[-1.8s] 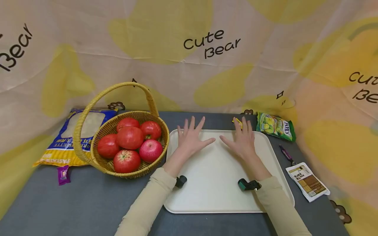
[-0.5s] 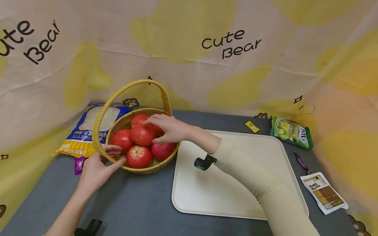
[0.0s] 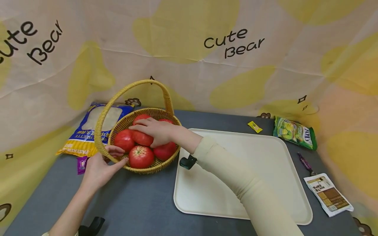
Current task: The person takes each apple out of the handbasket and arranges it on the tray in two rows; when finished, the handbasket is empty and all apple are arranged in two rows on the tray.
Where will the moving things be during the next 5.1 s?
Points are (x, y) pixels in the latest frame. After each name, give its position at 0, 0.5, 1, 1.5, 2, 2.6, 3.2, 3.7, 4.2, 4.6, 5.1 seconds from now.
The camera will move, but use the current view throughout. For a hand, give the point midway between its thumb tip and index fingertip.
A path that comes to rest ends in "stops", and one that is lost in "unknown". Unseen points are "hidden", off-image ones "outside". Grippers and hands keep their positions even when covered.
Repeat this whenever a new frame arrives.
red tomato-like apple: (143, 136) (147, 133) (181, 124) (201, 134) stops
pink apple: (165, 151) (165, 151) (165, 151) (165, 151) (165, 151) (165, 151) (165, 151) (162, 148) (161, 149) (161, 144) (187, 127)
right hand: (137, 138) (142, 135) (175, 123) (197, 132) (199, 134) (199, 132) (180, 129) (159, 146) (156, 151) (157, 144) (182, 123)

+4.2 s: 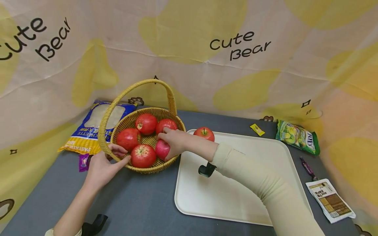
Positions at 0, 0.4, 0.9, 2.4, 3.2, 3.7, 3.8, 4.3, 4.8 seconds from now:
pink apple: (164, 149) (165, 144) (191, 128) (235, 142) stops
right hand: (158, 150) (160, 144) (186, 124) (232, 141) (231, 139) (220, 130) (213, 129) (164, 137) (139, 152)

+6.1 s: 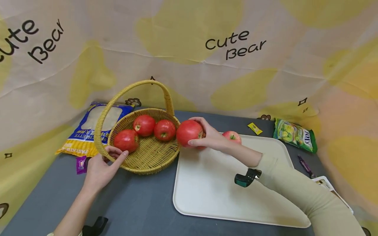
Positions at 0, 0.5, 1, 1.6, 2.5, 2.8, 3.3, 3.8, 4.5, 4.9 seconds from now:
red tomato-like apple with pale patch: (190, 134) (242, 132) (259, 140) (259, 145) stops
right hand: (187, 131) (243, 128) (259, 138) (257, 145) (256, 143) (255, 135) (220, 125) (176, 127) (158, 128) (156, 133)

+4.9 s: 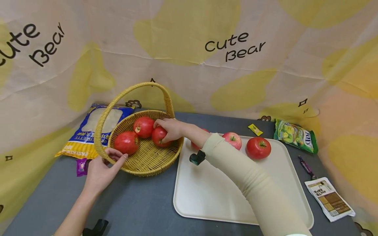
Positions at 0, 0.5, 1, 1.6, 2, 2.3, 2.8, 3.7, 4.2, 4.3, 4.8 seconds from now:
red tomato-like apple: (162, 136) (161, 136) (206, 131) (254, 147) (250, 159) (230, 169) (204, 179) (199, 183) stops
right hand: (155, 135) (159, 132) (206, 125) (255, 142) (251, 153) (230, 161) (203, 173) (197, 177) (199, 173) (199, 170) (175, 137)

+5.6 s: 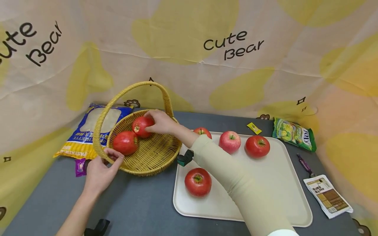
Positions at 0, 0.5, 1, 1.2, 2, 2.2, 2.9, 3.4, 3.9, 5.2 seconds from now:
red tomato-like apple: (143, 127) (143, 127) (156, 130) (173, 134) (231, 171) (230, 172) (230, 181) stops
right hand: (142, 123) (142, 124) (153, 127) (170, 133) (227, 175) (227, 176) (227, 187) (225, 183) (225, 183) (141, 134)

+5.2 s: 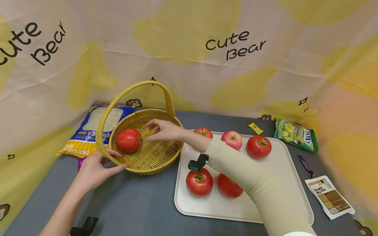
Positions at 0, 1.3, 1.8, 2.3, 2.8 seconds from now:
red tomato-like apple: (129, 141) (171, 132) (223, 150) (261, 170) (269, 183)
right hand: (143, 134) (169, 131) (220, 148) (256, 168) (263, 182)

